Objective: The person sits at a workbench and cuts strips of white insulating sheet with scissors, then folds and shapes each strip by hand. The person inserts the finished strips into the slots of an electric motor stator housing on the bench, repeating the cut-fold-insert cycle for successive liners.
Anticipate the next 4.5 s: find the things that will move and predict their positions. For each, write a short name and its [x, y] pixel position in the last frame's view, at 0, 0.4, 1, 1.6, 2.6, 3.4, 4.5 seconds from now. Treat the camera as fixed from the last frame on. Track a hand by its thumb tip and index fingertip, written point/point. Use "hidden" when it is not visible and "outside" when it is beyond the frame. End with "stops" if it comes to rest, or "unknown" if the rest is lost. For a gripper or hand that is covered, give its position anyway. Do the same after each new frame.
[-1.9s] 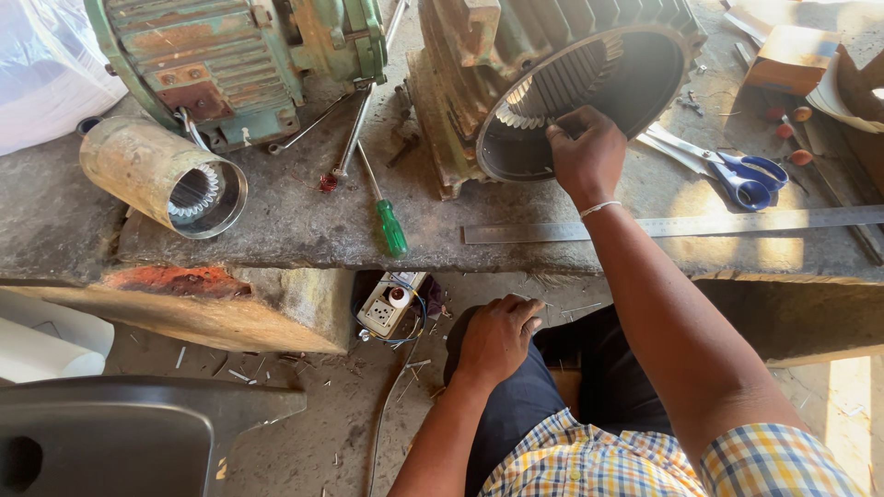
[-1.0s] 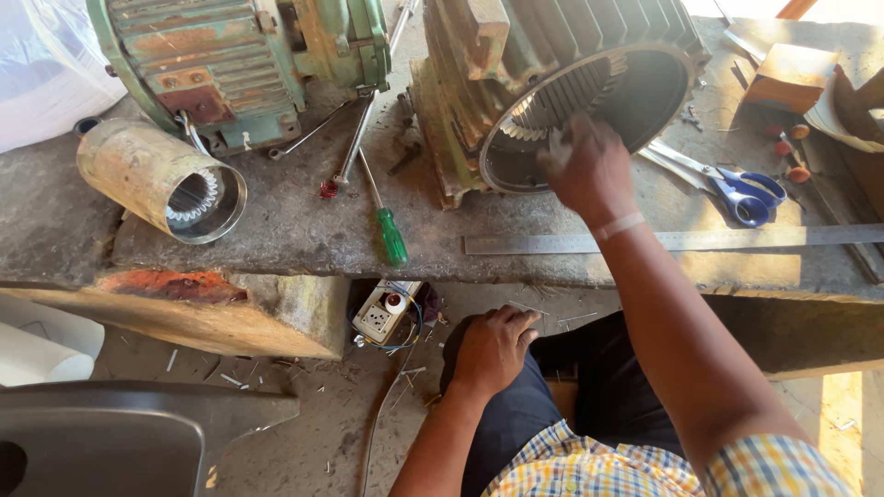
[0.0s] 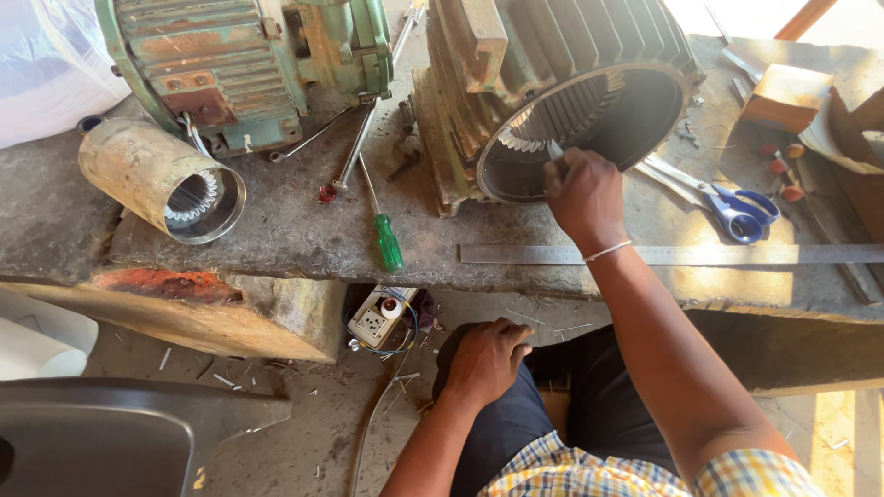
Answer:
blue-handled scissors: [714, 196] [714, 196] [714, 196] [679, 176] [793, 352] [716, 397] [673, 403]
flat white insulating strip: hidden hidden hidden hidden [695, 175] [699, 244] [654, 302]
left hand: [527, 348]/[530, 331] [531, 345]/[533, 330] [529, 342]/[531, 327] [527, 351]/[529, 335] [706, 198]/[714, 178] [696, 280]/[715, 255] [680, 356]/[667, 311]
right hand: [544, 164]/[559, 167] [565, 154]/[578, 142] [556, 143]/[578, 134] [704, 179]/[703, 163] [808, 381]/[765, 365] [742, 446]/[698, 415] [701, 462]/[660, 434]

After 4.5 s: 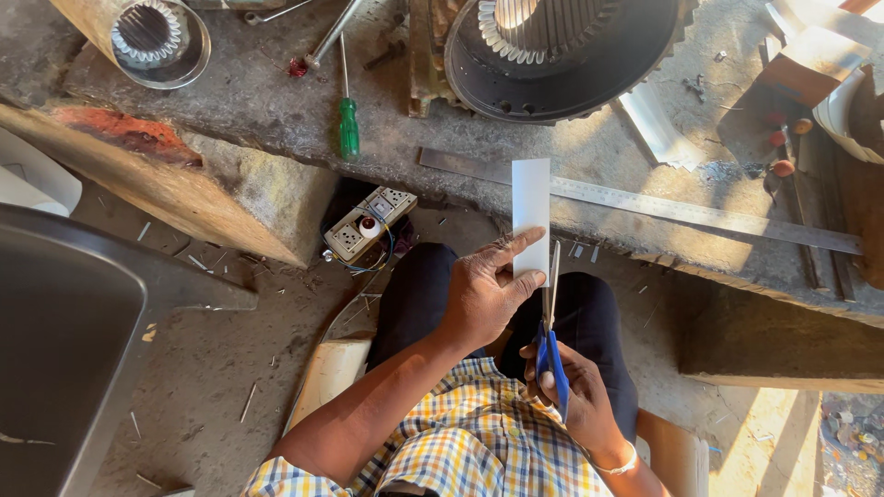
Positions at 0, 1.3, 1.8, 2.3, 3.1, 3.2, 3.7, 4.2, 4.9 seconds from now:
blue-handled scissors: [548, 331] [553, 338] [558, 338] [564, 336] [570, 351] [576, 354] [583, 353] [590, 357] [683, 166]
flat white insulating strip: [530, 221] [532, 244] [537, 245] [549, 257] [552, 281] [557, 288] [564, 299] [570, 313] [493, 325]
left hand: [541, 275]/[540, 231] [543, 276]/[540, 231] [548, 279]/[548, 234] [558, 287]/[558, 242] [557, 288]/[559, 245] [562, 296]/[565, 251] [567, 307]/[571, 262] [572, 316]/[577, 272] [500, 299]/[499, 257]
right hand: [541, 375]/[524, 352] [550, 377]/[529, 359] [551, 372]/[531, 364] [556, 370]/[539, 364] [558, 367]/[540, 365] [563, 362]/[545, 361] [569, 361]/[550, 364] [573, 367]/[554, 352] [685, 213]/[697, 204]

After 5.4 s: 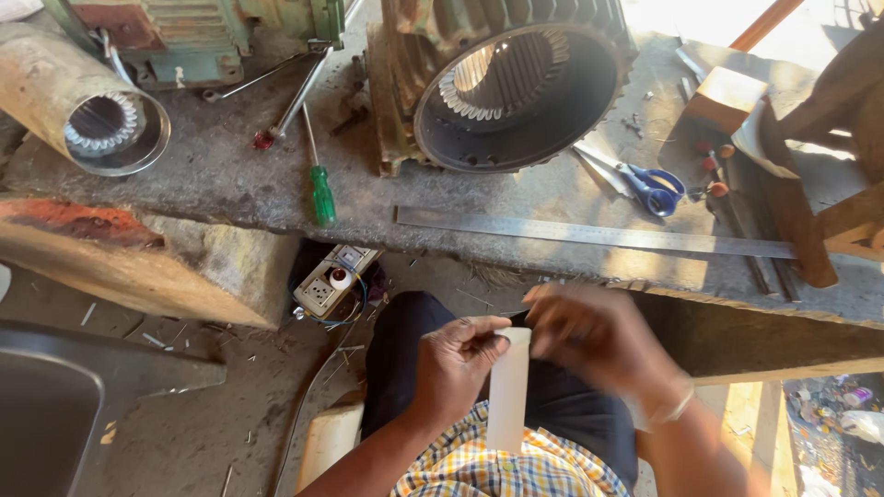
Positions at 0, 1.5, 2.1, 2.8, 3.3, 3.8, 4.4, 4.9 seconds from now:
flat white insulating strip: [508, 388] [526, 416] [521, 429] [502, 399] [499, 391] [493, 387] [507, 367] [542, 349]
left hand: [504, 342]/[505, 325] [511, 369]/[511, 356] [516, 376]/[515, 365] [510, 374]/[507, 367] [510, 373]/[507, 367] [501, 373]/[504, 370] [501, 363]/[504, 362] [540, 350]/[540, 349]
right hand: [561, 332]/[551, 305] [524, 374]/[520, 354] [528, 377]/[523, 367] [525, 374]/[520, 369] [521, 371]/[515, 370] [516, 372]/[511, 368] [522, 360]/[517, 365] [556, 336]/[550, 335]

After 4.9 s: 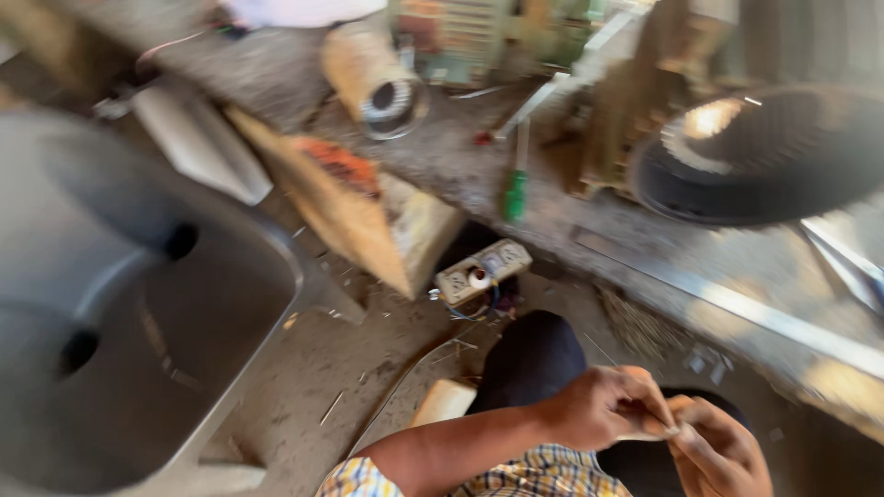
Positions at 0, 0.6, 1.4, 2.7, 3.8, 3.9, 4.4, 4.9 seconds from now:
flat white insulating strip: [660, 435] [651, 415] [699, 348] [614, 478] [609, 452] [611, 453] [623, 457] [607, 376]
left hand: [658, 433]/[659, 432] [678, 410]/[680, 407] [685, 360]/[690, 353] [634, 435]/[640, 425] [627, 432]/[632, 432] [628, 438]/[633, 439] [635, 448]/[640, 451] [595, 367]/[596, 365]
right hand: [681, 430]/[674, 426] [677, 365]/[674, 358] [701, 384]/[715, 372] [648, 450]/[647, 437] [652, 445]/[642, 439] [654, 449]/[644, 443] [658, 461]/[653, 454] [628, 344]/[629, 329]

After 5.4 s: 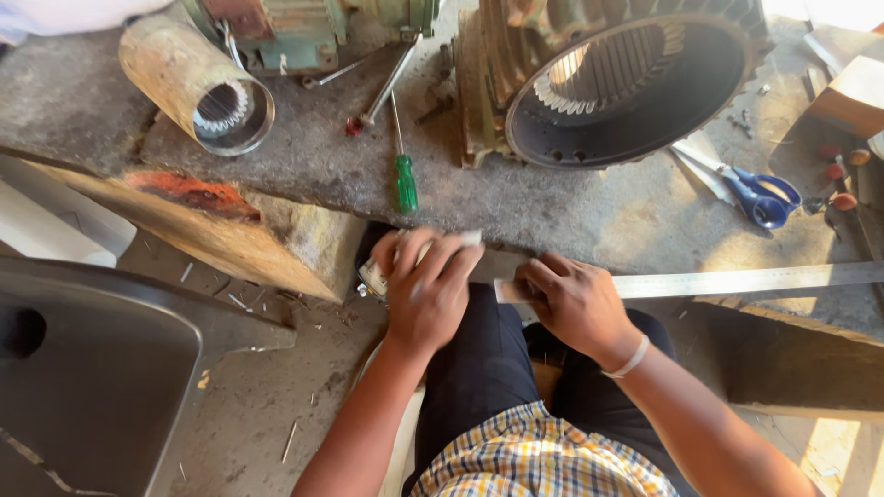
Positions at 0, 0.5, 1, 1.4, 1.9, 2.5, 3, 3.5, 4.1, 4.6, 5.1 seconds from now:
long steel ruler: [711, 283] [714, 229] [708, 279] [744, 262] [721, 251] [753, 254] [761, 269] [759, 263] [773, 271] [755, 277] [751, 261]
flat white insulating strip: [453, 243] [461, 210] [428, 200] [479, 206] [479, 196] [517, 207] [520, 207] [517, 209] [511, 223] [521, 213] [519, 209]
left hand: [472, 258]/[479, 251] [513, 252]/[510, 228] [501, 248]/[496, 211] [523, 263]/[526, 223] [504, 242]/[527, 215] [533, 252]/[563, 226] [541, 251]/[545, 213] [543, 259]/[544, 222] [506, 245]/[515, 233] [550, 261]/[567, 234] [540, 255]/[563, 229]
right hand: [515, 297]/[518, 273] [518, 209]/[504, 189] [480, 223]/[466, 161] [561, 216]/[545, 195] [539, 207]/[528, 184] [582, 204]/[569, 182] [577, 238]/[564, 219] [574, 202]/[566, 181] [612, 205]/[600, 191] [580, 230]/[567, 210] [574, 203]/[564, 184]

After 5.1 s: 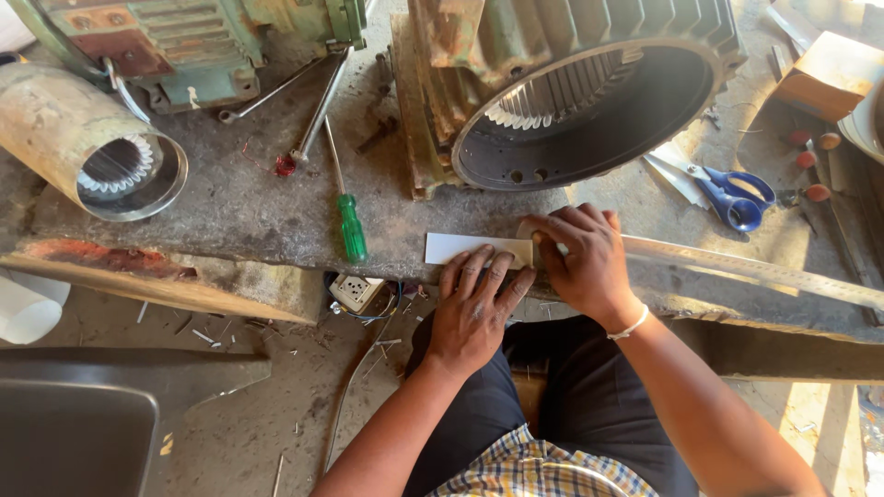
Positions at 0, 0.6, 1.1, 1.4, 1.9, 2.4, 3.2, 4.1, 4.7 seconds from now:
long steel ruler: [725, 264] [723, 262] [686, 254] stops
flat white insulating strip: [478, 248] [462, 272] [516, 348] [555, 387] [540, 359] [559, 161] [508, 351] [701, 241] [703, 232]
left hand: [506, 297]/[528, 269] [497, 306]/[510, 287] [508, 340]/[503, 336] [537, 373]/[532, 357] [514, 364]/[509, 321] [507, 349]/[517, 331] [481, 355]/[485, 318] [575, 68]/[572, 56] [591, 28]/outside
right hand: [537, 240]/[523, 220] [537, 295]/[519, 266] [534, 337]/[520, 322] [556, 367]/[543, 358] [515, 379]/[523, 338] [535, 173]/[565, 145] [482, 375]/[486, 342] [677, 240]/[714, 219] [682, 235]/[715, 210]

